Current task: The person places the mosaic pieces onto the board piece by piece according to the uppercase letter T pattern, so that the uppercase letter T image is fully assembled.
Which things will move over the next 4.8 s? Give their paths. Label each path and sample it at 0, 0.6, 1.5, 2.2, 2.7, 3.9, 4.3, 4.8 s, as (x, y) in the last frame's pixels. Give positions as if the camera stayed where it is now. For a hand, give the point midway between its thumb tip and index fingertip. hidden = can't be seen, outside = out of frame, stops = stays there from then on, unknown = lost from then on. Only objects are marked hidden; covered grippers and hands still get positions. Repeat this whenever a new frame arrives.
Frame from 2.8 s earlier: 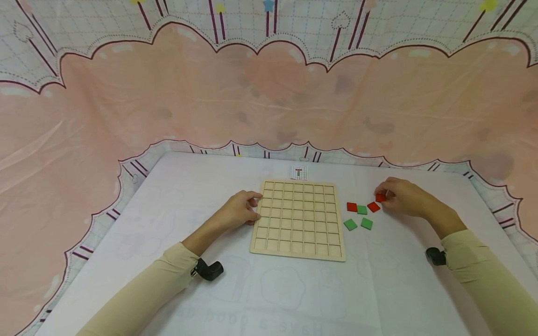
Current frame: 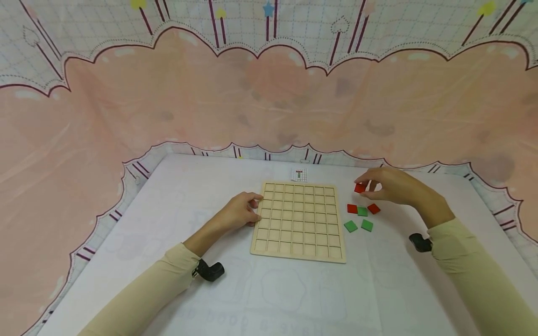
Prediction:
red square mosaic tile: (360, 188) (344, 186) (319, 183) (306, 186) (299, 187) (288, 197) stops
right hand: (354, 193) (338, 189) (313, 186) (300, 187) (291, 189) (281, 200) (282, 197) (292, 193)

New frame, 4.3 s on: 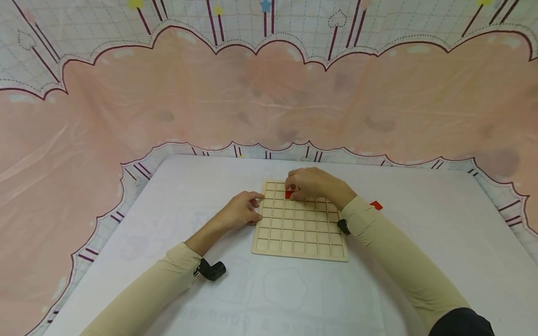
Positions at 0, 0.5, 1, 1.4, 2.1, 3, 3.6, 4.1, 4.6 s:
right hand: (283, 196) (293, 193) (311, 194) (327, 196) (344, 205) (347, 210) (350, 209) (349, 205) (347, 202)

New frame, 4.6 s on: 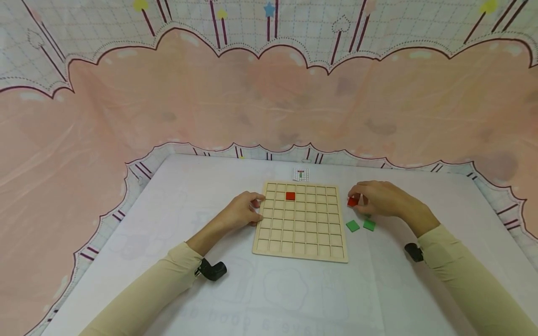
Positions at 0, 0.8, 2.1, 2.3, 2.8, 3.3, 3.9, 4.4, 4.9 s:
red square mosaic tile: (353, 202) (343, 195) (321, 191) (318, 191) (311, 192) (305, 194) (300, 196) stops
right hand: (348, 204) (337, 198) (316, 194) (312, 194) (304, 195) (299, 196) (294, 197) (294, 198) (303, 195)

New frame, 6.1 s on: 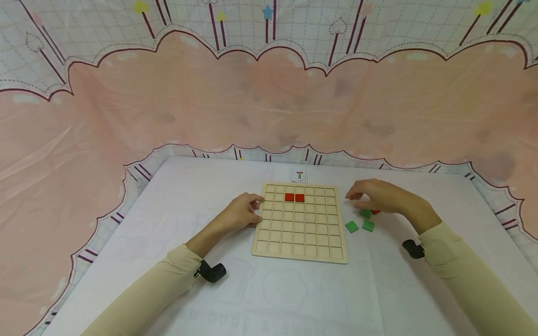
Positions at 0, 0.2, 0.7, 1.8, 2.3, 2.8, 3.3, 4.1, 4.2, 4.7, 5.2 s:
red square mosaic tile: (376, 212) (376, 212) (376, 212) (373, 207) (373, 206) (372, 204) (372, 202) (360, 197) (357, 196) (345, 193) (333, 193)
right hand: (345, 205) (351, 207) (365, 212) (366, 211) (367, 209) (365, 208) (365, 208) (354, 200) (351, 199) (340, 196) (328, 196)

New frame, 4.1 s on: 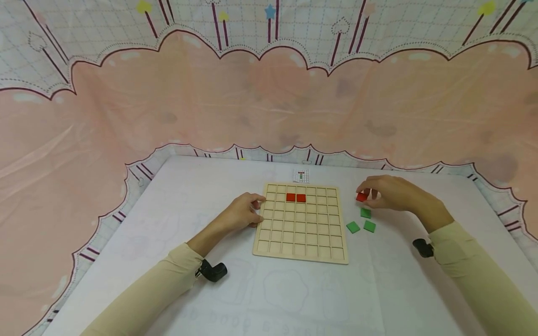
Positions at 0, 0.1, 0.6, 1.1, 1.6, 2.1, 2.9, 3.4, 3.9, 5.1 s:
red square mosaic tile: (361, 197) (359, 196) (347, 194) (335, 193) (325, 192) (318, 194) (312, 198) stops
right hand: (355, 200) (353, 199) (342, 196) (330, 196) (319, 196) (311, 198) (305, 200) (304, 199) (315, 199) (349, 209)

